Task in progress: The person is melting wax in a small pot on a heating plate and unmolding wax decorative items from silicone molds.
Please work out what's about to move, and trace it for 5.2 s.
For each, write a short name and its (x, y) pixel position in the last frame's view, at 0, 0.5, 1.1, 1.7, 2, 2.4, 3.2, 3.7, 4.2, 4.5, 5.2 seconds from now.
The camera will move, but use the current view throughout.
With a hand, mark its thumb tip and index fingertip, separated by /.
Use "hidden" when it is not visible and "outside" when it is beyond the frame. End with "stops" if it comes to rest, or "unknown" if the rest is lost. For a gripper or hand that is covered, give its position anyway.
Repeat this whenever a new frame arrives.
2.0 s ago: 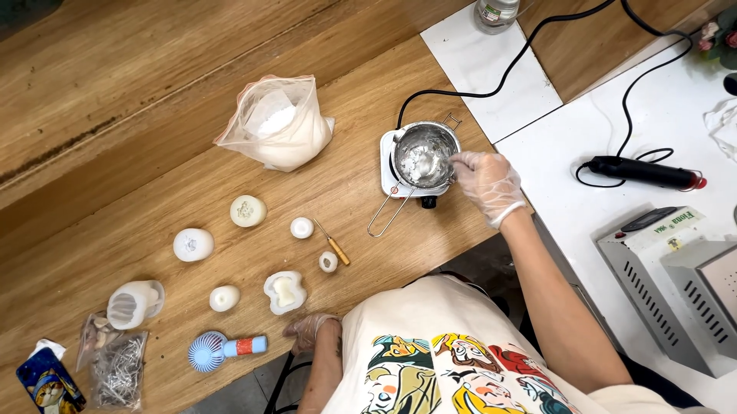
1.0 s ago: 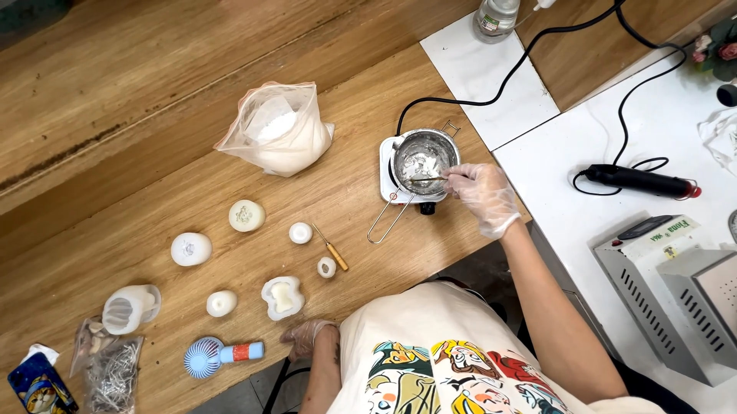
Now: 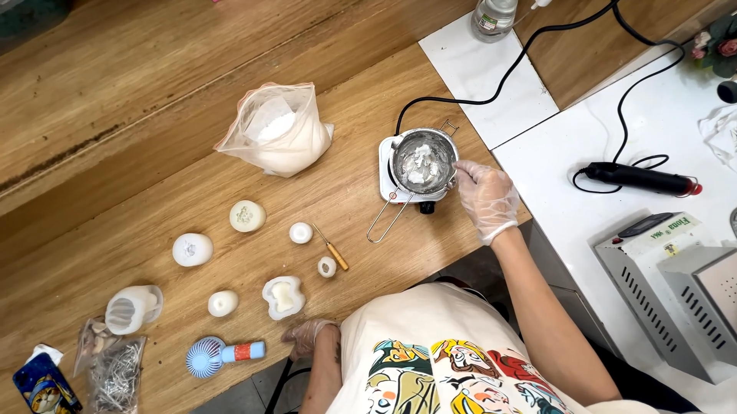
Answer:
thin metal stirring spoon: (449, 168) (452, 155) (442, 170) (440, 165) (440, 163) (446, 165) (440, 163) (443, 177) (434, 173) (431, 159) (429, 175)
left hand: (287, 340)/(295, 354) (286, 341)/(297, 355) (285, 336)/(297, 349) (287, 333)/(298, 345) (287, 334)/(299, 346) (301, 333)/(297, 352) unknown
right hand: (457, 171)/(455, 167) (464, 162)/(463, 158) (462, 176)/(456, 171) (457, 175)/(453, 170) (456, 175)/(453, 171) (462, 172)/(458, 172) (453, 174)/(450, 176) (455, 180)/(451, 182) (451, 179)/(444, 179) (447, 166)/(443, 163) (443, 176)/(441, 175)

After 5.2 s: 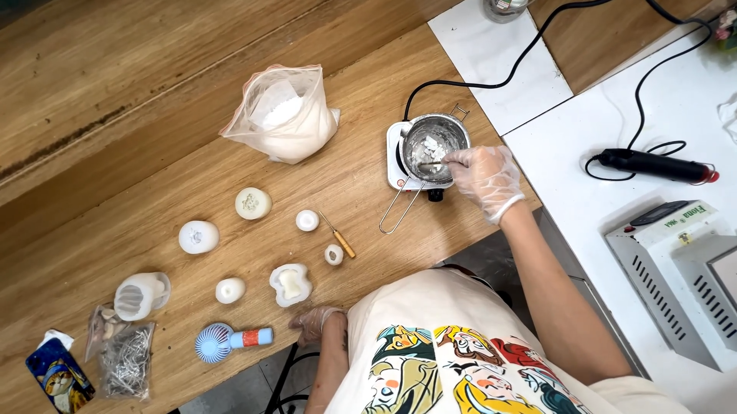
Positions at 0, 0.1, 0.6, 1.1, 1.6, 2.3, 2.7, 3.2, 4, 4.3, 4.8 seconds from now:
thin metal stirring spoon: (434, 162) (437, 156) (444, 164) (445, 172) (448, 166) (456, 151) (448, 161) (444, 168) (450, 166) (451, 156) (453, 153)
right hand: (449, 163)/(446, 163) (450, 159)/(448, 159) (455, 160)/(450, 163) (459, 163)/(456, 170) (460, 167)/(458, 166) (463, 156)/(463, 155) (460, 166)/(455, 165) (455, 167)/(454, 167) (471, 164)/(465, 163) (468, 157)/(465, 156) (469, 155)/(466, 154)

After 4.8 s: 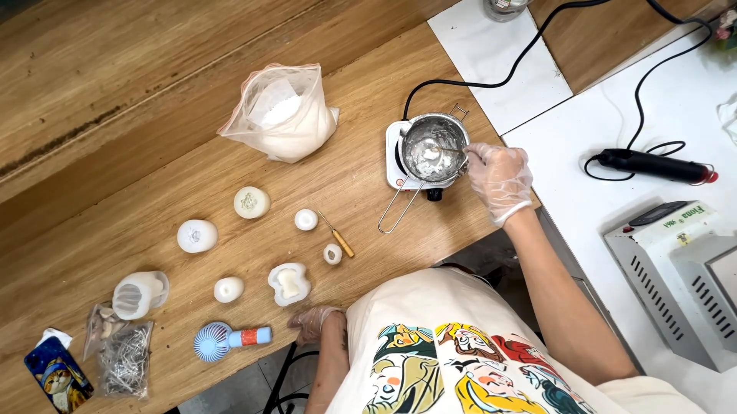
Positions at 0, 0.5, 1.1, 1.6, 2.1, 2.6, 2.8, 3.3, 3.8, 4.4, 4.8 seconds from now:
left hand: (307, 318)/(301, 341) (305, 320)/(303, 339) (297, 323)/(306, 337) (297, 323)/(305, 341) (304, 320)/(304, 338) (297, 322)/(306, 338) (293, 324)/(306, 337) (317, 321)/(291, 333) (293, 323)/(301, 332) (356, 222)/(348, 212) (411, 206)/(368, 170)
right hand: (470, 153)/(467, 152) (483, 152)/(475, 145) (484, 149)/(479, 145) (474, 154)/(470, 153) (474, 147)/(471, 145) (463, 147)/(460, 144) (460, 148)/(457, 144) (458, 152)/(455, 148) (453, 160)/(453, 157) (457, 160)/(456, 159) (462, 146)/(458, 147)

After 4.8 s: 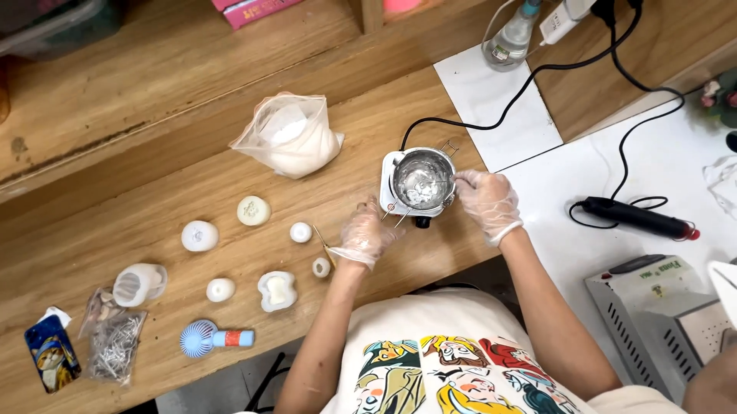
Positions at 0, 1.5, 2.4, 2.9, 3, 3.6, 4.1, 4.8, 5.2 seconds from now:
thin metal stirring spoon: (447, 178) (429, 151) (424, 164) (425, 175) (434, 178) (448, 166) (443, 182) (434, 168) (431, 170)
left hand: (404, 229)/(368, 191) (381, 205)/(388, 179) (380, 208)/(384, 180) (382, 209)/(383, 184) (384, 209)/(383, 184) (386, 219)/(382, 192) stops
right hand: (456, 179)/(454, 179) (443, 151)/(438, 154) (428, 149)/(427, 155) (432, 154)/(429, 169) (441, 153)/(438, 170) (459, 154)/(455, 166) (457, 176)/(450, 181) (445, 175)/(439, 170) (444, 178)/(437, 176)

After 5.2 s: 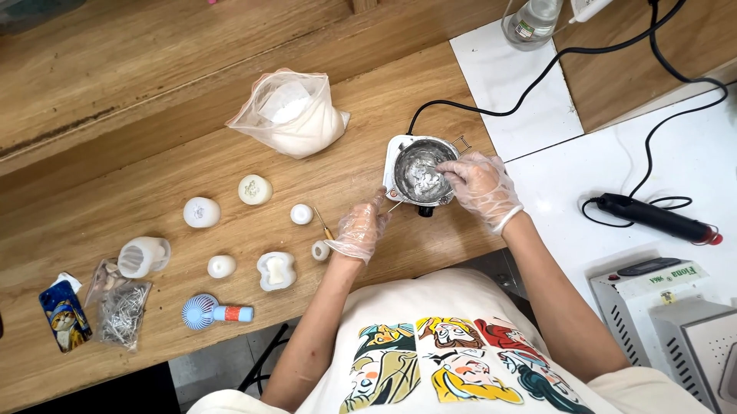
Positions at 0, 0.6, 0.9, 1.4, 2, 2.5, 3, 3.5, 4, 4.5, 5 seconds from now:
thin metal stirring spoon: (433, 168) (434, 182) (442, 161) (442, 164) (451, 160) (432, 177) (429, 176) (442, 164) (430, 166) (430, 174) (436, 172)
right hand: (446, 177)/(439, 174) (446, 182)/(444, 184) (452, 164)/(447, 168) (451, 166)/(445, 167) (463, 160)/(457, 163) (451, 171)/(444, 173) (437, 181)/(434, 182) (453, 165)/(447, 169) stops

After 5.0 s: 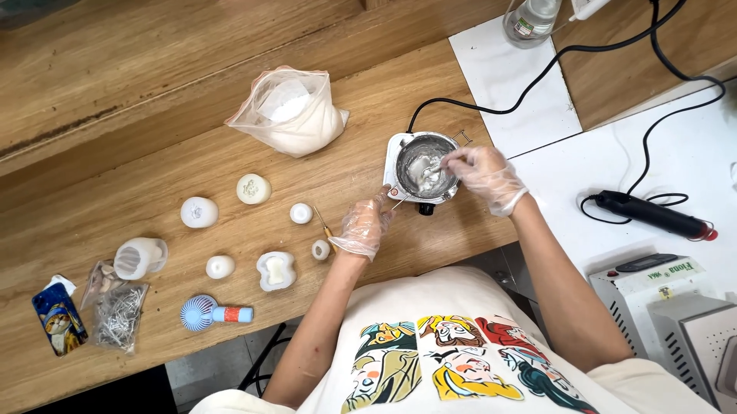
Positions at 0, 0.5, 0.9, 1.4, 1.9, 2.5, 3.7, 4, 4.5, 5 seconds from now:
thin metal stirring spoon: (436, 169) (453, 154) (457, 163) (457, 152) (452, 145) (457, 167) (454, 188) (440, 201) (440, 187) (454, 166)
left hand: (393, 214)/(389, 187) (394, 215)/(389, 186) (395, 215)/(390, 187) (398, 217)/(385, 213) (407, 216)/(392, 222) (405, 216)/(391, 220) (403, 221)/(390, 223) (402, 220)/(390, 224) stops
right hand: (449, 162)/(443, 165) (464, 158)/(458, 161) (470, 166)/(465, 166) (476, 154)/(472, 152) (475, 151)/(460, 144) (486, 180)/(476, 168) (472, 205)/(471, 197) (458, 213)/(454, 211) (460, 186)/(456, 187) (466, 167)/(463, 168)

